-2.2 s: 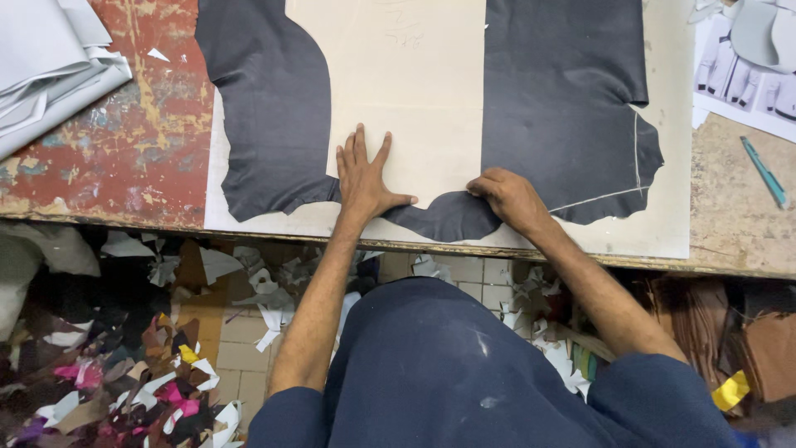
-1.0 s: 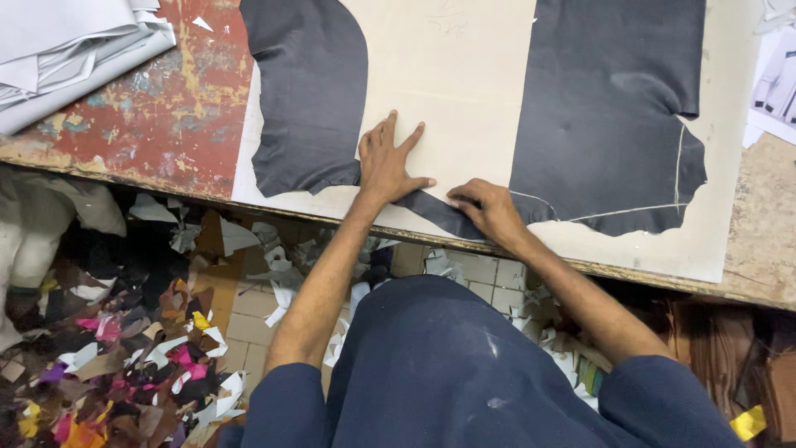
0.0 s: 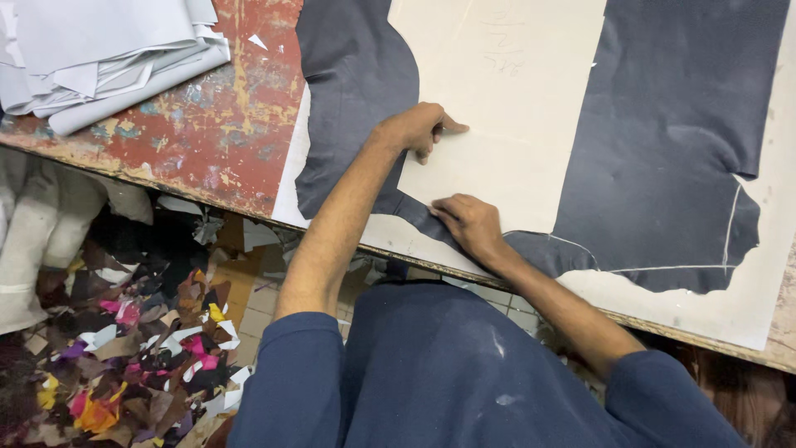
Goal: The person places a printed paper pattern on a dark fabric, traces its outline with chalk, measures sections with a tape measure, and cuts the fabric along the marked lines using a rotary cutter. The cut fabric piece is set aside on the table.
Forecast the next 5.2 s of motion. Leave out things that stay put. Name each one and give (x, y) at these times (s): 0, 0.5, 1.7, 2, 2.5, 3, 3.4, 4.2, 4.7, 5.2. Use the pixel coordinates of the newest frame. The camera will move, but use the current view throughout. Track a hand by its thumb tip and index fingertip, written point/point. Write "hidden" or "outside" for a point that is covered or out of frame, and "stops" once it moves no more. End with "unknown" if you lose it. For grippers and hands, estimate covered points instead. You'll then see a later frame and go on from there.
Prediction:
beige cardboard pattern with red printed back: (499, 85) (499, 83) (499, 96) (500, 98) (483, 89) (481, 81) (483, 78) (504, 46) (505, 53) (496, 59)
small piece of tailor's chalk: (432, 207) (420, 204) (552, 203) (554, 204) (514, 210) (407, 108) (401, 163) (514, 188) (583, 161) (605, 166)
left hand: (429, 157)/(465, 126) (442, 154)/(460, 138) (419, 178)/(412, 148) (421, 180)/(413, 149) (410, 124)/(411, 127) (422, 116)/(453, 102) (421, 118)/(462, 106) (449, 137)/(464, 109) (489, 180)/(528, 160) (496, 180)/(528, 153)
right hand: (434, 212)/(436, 206) (422, 210)/(423, 205) (549, 205)/(556, 201) (550, 209)/(557, 205) (516, 209)/(517, 204) (402, 112)/(407, 110) (398, 161)/(405, 163) (513, 186)/(517, 188) (587, 165)/(588, 153) (607, 169)/(609, 159)

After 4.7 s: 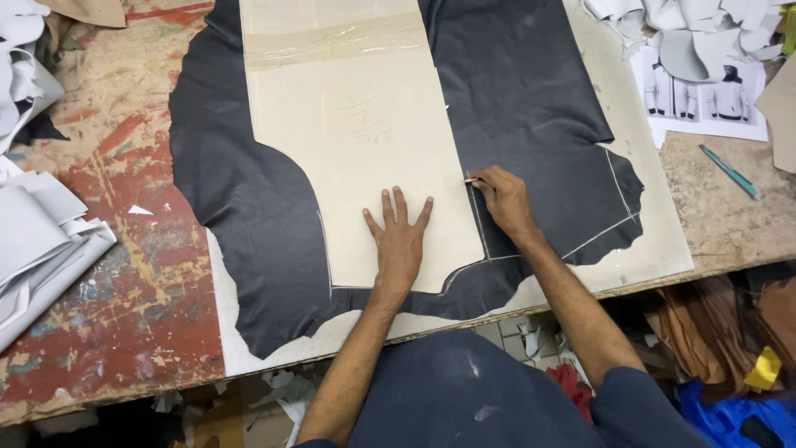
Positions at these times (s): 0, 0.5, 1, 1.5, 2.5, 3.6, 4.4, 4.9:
beige cardboard pattern with red printed back: (363, 124) (358, 133) (361, 133) (345, 176) (321, 175) (539, 84) (537, 61) (549, 61)
small piece of tailor's chalk: (471, 180) (490, 178) (471, 230) (463, 180) (550, 187) (643, 264) (623, 207) (607, 219)
left hand: (406, 230)/(429, 199) (412, 228)/(425, 194) (343, 260)/(306, 245) (281, 296)/(260, 261) (198, 304)/(178, 285) (601, 285)/(596, 230) (477, 138)/(466, 120) (476, 142)/(480, 125)
right hand: (476, 182)/(471, 173) (492, 180)/(490, 171) (471, 235)/(469, 228) (464, 185)/(461, 180) (549, 188)/(547, 183) (639, 263)/(634, 256) (617, 209)/(624, 202) (603, 227)/(618, 209)

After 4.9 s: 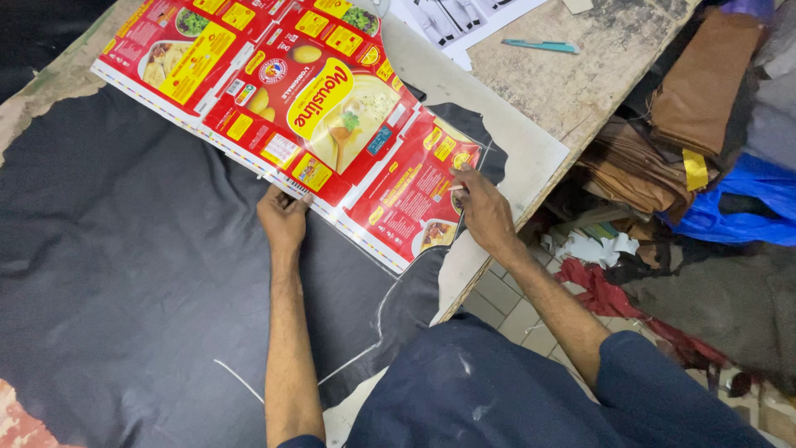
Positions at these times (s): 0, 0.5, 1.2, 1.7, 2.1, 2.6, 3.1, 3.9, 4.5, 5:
beige cardboard pattern with red printed back: (305, 93) (312, 112) (310, 106) (307, 100) (306, 102) (307, 98) (308, 102) (313, 110) (330, 122) (331, 127)
small piece of tailor's chalk: (456, 188) (441, 205) hidden hidden (512, 138) stops
left hand: (311, 194)/(302, 178) (315, 192)/(311, 179) (314, 194)/(259, 171) (396, 207)/(360, 171) (399, 220)/(369, 173) (397, 220)/(369, 172) (398, 220)/(371, 173) (396, 219)/(370, 173) (395, 223)/(372, 176) (387, 227)/(373, 181)
right hand: (460, 194)/(458, 174) (448, 206)/(441, 184) (445, 209)/(440, 185) (448, 210)/(438, 184) (510, 139)/(514, 127) (463, 161)/(481, 142) (451, 151)/(471, 137) (457, 150)/(458, 132) (468, 163)/(463, 136) (469, 170)/(462, 143)

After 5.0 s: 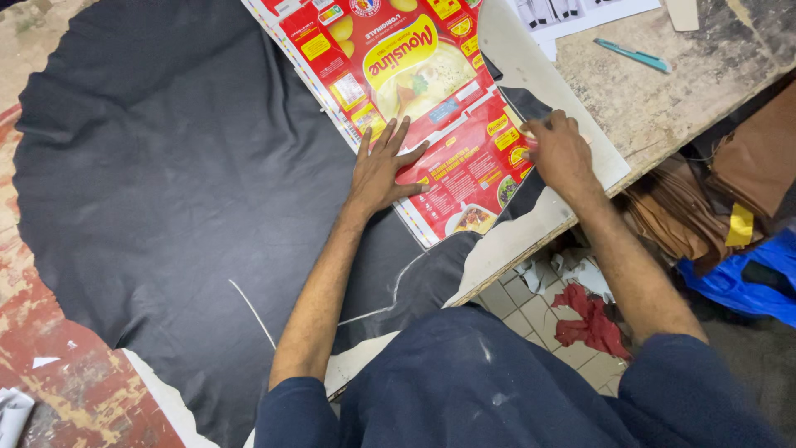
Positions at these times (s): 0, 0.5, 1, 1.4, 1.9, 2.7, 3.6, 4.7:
beige cardboard pattern with red printed back: (400, 77) (395, 79) (391, 68) (392, 65) (387, 56) (388, 58) (376, 91) (223, 227)
left hand: (428, 195)/(427, 145) (425, 196)/(398, 111) (404, 195)/(374, 106) (390, 196)/(345, 105) (385, 199)/(357, 112) (384, 203)/(353, 114) (372, 286)/(355, 274) (318, 353)/(290, 340)
right hand: (526, 159)/(527, 129) (438, 59)/outside (387, 98)/(414, 41) (339, 128)/(366, 61) (373, 96)/(407, 33) (507, 161)/(535, 117) (390, 45)/(361, 21) (396, 234)/(379, 214)

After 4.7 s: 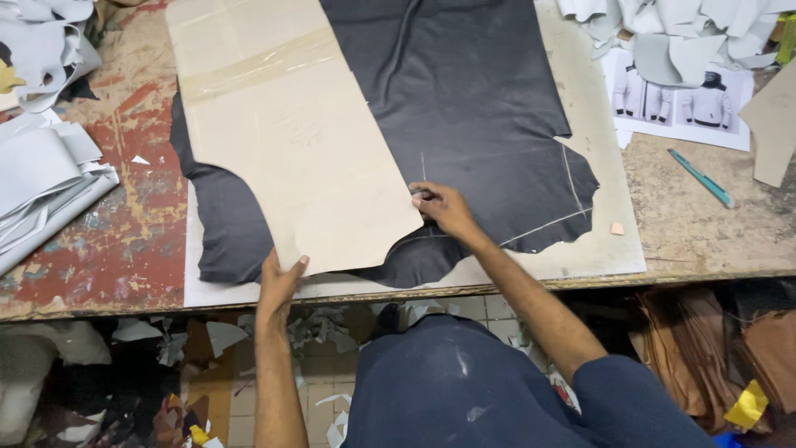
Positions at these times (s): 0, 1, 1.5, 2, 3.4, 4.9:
beige cardboard pattern with red printed back: (298, 124) (329, 115) (333, 102) (330, 106) (340, 123) (340, 113)
left hand: (307, 257)/(295, 238) (297, 220)/(290, 216) (298, 218)/(293, 218) (295, 215)/(292, 218) (300, 218)/(288, 208) (307, 225)/(307, 180)
right hand: (413, 200)/(410, 182) (416, 197)/(419, 172) (420, 196)/(422, 175) (426, 190)/(412, 161) (432, 211)/(415, 179) (420, 223)/(418, 184)

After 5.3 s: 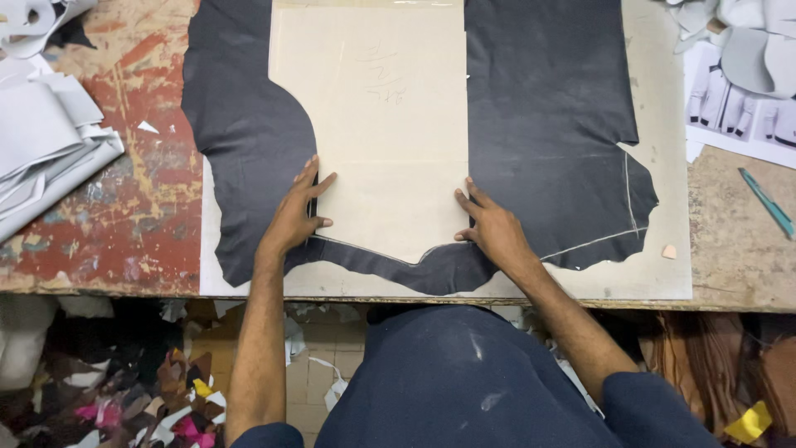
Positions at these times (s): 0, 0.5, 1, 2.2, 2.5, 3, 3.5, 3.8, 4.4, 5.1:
small piece of tailor's chalk: (669, 251) (669, 251) (651, 248) (355, 247) (344, 240) (317, 237) (403, 172) (303, 163) (296, 156) (370, 140)
left hand: (334, 226)/(337, 174) (336, 224)/(347, 173) (334, 222)/(346, 171) (318, 187)/(314, 151) (322, 183)/(315, 150) (315, 198)/(324, 171) (373, 211)/(333, 193) (400, 206)/(329, 185) stops
right hand: (455, 239)/(456, 192) (465, 241)/(465, 196) (648, 262)/(648, 248) (357, 252)/(352, 243) (344, 245)/(341, 235) (322, 238)/(320, 229) (402, 174)/(398, 164) (308, 164)/(303, 155) (298, 157)/(296, 151) (371, 145)/(373, 136)

